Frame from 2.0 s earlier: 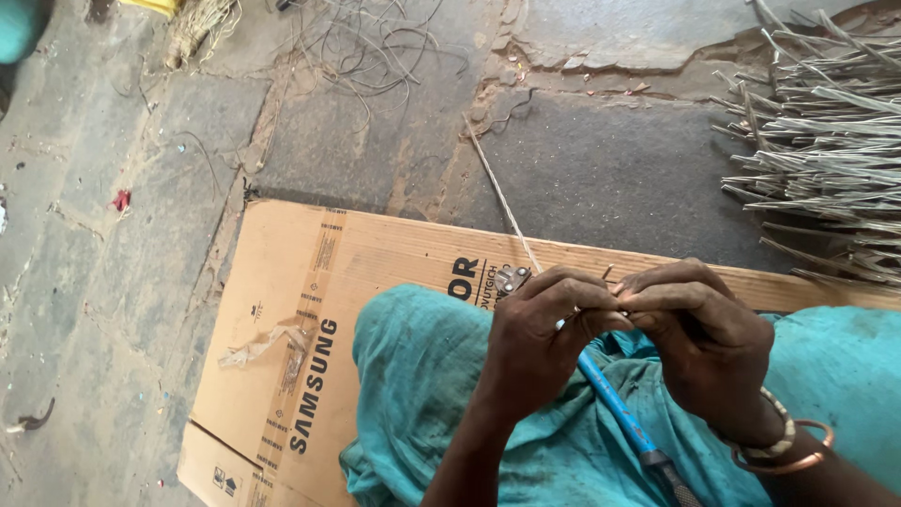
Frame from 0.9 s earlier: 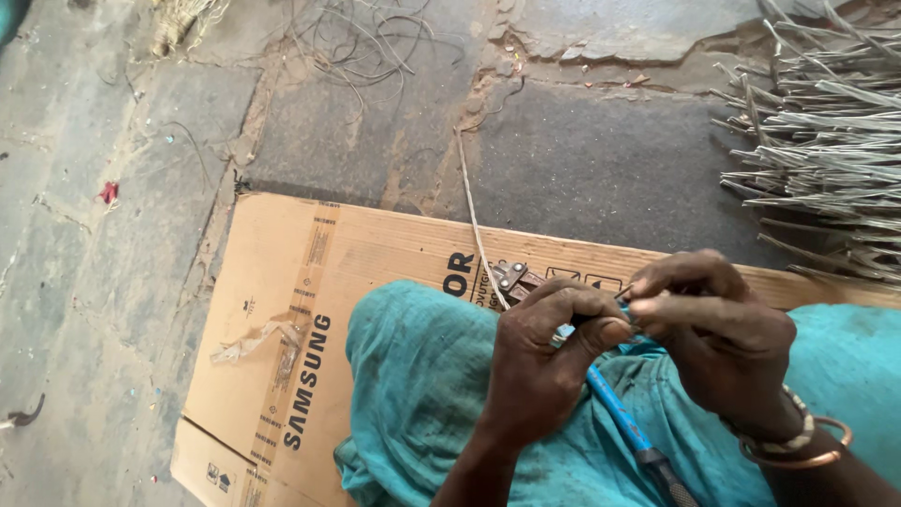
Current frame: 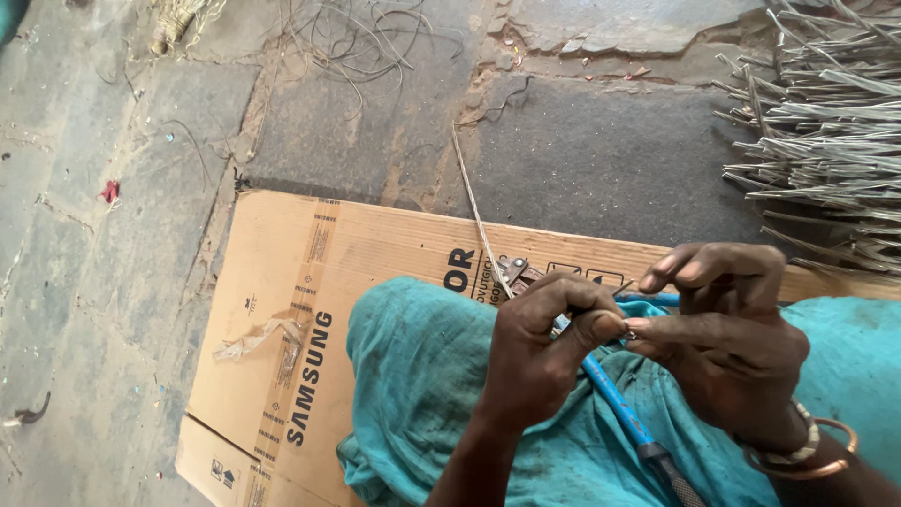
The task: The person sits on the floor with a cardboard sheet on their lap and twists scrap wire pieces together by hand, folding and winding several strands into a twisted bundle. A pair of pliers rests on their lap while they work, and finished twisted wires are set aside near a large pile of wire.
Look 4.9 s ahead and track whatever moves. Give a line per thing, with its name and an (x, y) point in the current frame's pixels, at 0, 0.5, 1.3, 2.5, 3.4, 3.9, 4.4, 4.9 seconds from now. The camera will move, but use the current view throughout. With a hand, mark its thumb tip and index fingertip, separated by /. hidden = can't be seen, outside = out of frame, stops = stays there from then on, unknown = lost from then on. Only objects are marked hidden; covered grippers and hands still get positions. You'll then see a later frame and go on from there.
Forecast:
twisted multi-strand metal wire: (497, 272) (477, 283) (471, 291) (510, 274) (514, 268) (492, 274) (496, 261) (505, 272)
left hand: (621, 320)/(613, 312) (622, 340)/(613, 334) (620, 366)/(616, 349) (621, 333)/(620, 314) (618, 337)/(619, 315) (629, 317)/(617, 295) (607, 264)/(611, 254) (637, 253)/(643, 251)
right hand: (627, 353)/(640, 332) (627, 342)/(640, 337) (634, 383)/(629, 355) (622, 335)/(632, 319) (637, 347)/(630, 294) (642, 301)/(644, 285) (634, 315)/(627, 310) (703, 258)/(727, 231)

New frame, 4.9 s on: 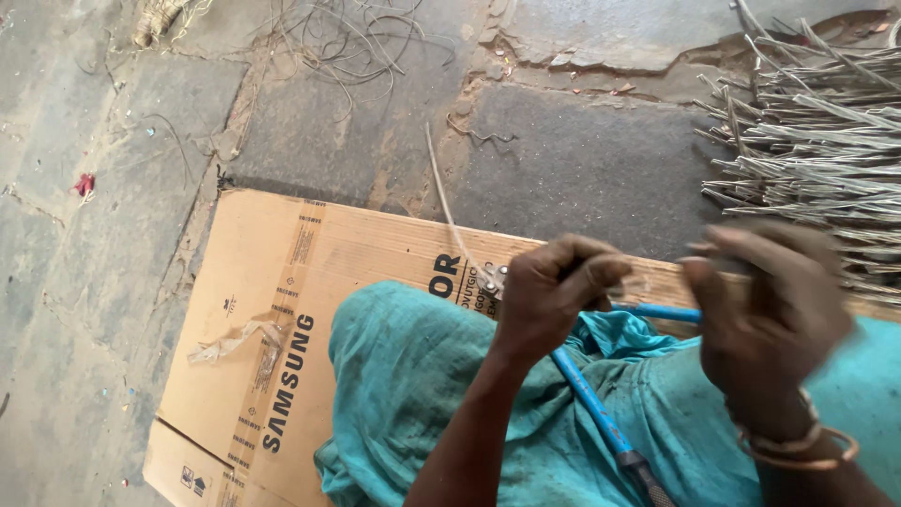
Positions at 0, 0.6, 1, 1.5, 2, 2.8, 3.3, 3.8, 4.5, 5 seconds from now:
twisted multi-strand metal wire: (490, 279) (513, 301) (516, 287) (512, 279) (516, 287) (572, 281) (608, 292) (680, 278) (658, 249) (664, 246)
left hand: (620, 264)/(625, 262) (623, 287)/(615, 269) (626, 274)/(624, 262) (627, 232)/(639, 225) (630, 256)/(640, 245) (623, 258)/(628, 246) (654, 257)/(670, 272) (683, 295)/(683, 273) (664, 249)/(674, 255) (652, 248)/(660, 244)
right hand: (683, 270)/(706, 245) (653, 263)/(648, 259) (658, 267)/(683, 246) (677, 253)/(687, 250) (671, 235)/(652, 208) (699, 288)/(674, 297) (729, 237)/(759, 202) (848, 222)/(801, 223) (720, 213)/(692, 205) (746, 208)/(721, 226)

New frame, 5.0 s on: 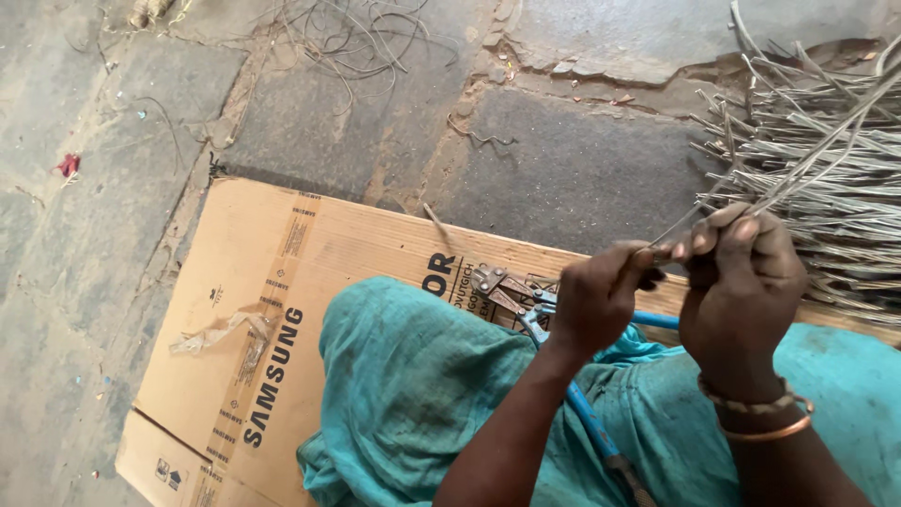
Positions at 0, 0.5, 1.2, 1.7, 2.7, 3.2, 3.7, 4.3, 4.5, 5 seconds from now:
twisted multi-strand metal wire: (659, 253) (670, 262) (665, 247) (678, 256) (706, 285) (682, 237) (683, 223) (680, 280) (685, 244) (700, 290)
left hand: (646, 255)/(654, 252) (657, 256)/(672, 271) (666, 225)/(677, 239) (685, 273)/(685, 265) (689, 271)/(689, 298) (662, 252)/(661, 250) (657, 238)/(667, 250) (656, 271)/(660, 267) (671, 242)/(673, 254) (698, 257)/(708, 267)
right hand: (741, 220)/(715, 237) (745, 225)/(716, 215) (757, 245)/(732, 274) (777, 213)/(734, 221) (787, 227)/(762, 228) (829, 242)/(777, 243) (825, 237)/(774, 205) (852, 210)/(786, 234) (800, 242)/(733, 256) (819, 230)/(766, 236)

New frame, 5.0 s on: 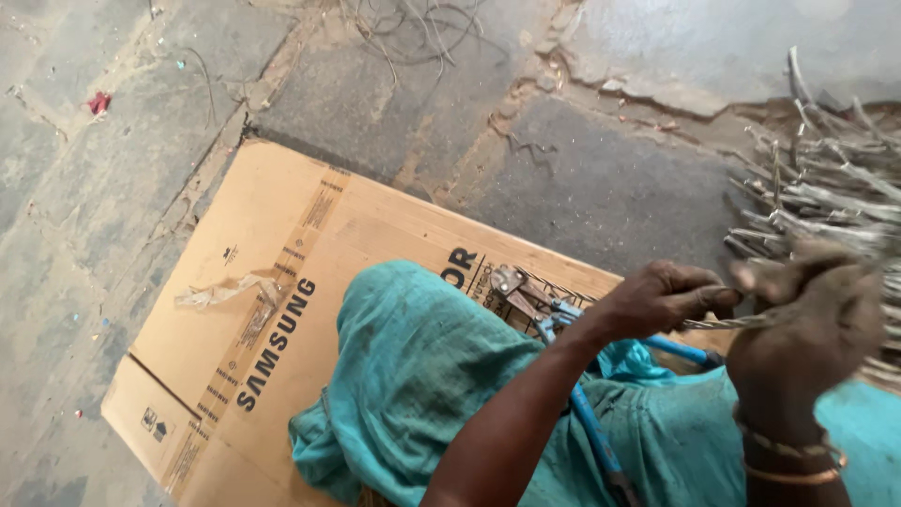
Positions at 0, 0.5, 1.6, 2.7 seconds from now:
twisted multi-strand metal wire: (725, 323) (739, 270) (733, 324) (726, 299)
left hand: (726, 290)/(733, 302) (711, 277)/(714, 292) (689, 303)/(687, 310) (697, 295)/(701, 310)
right hand: (862, 281)/(805, 278) (851, 297)/(795, 311) (900, 278)/(861, 293) (804, 243)/(790, 218)

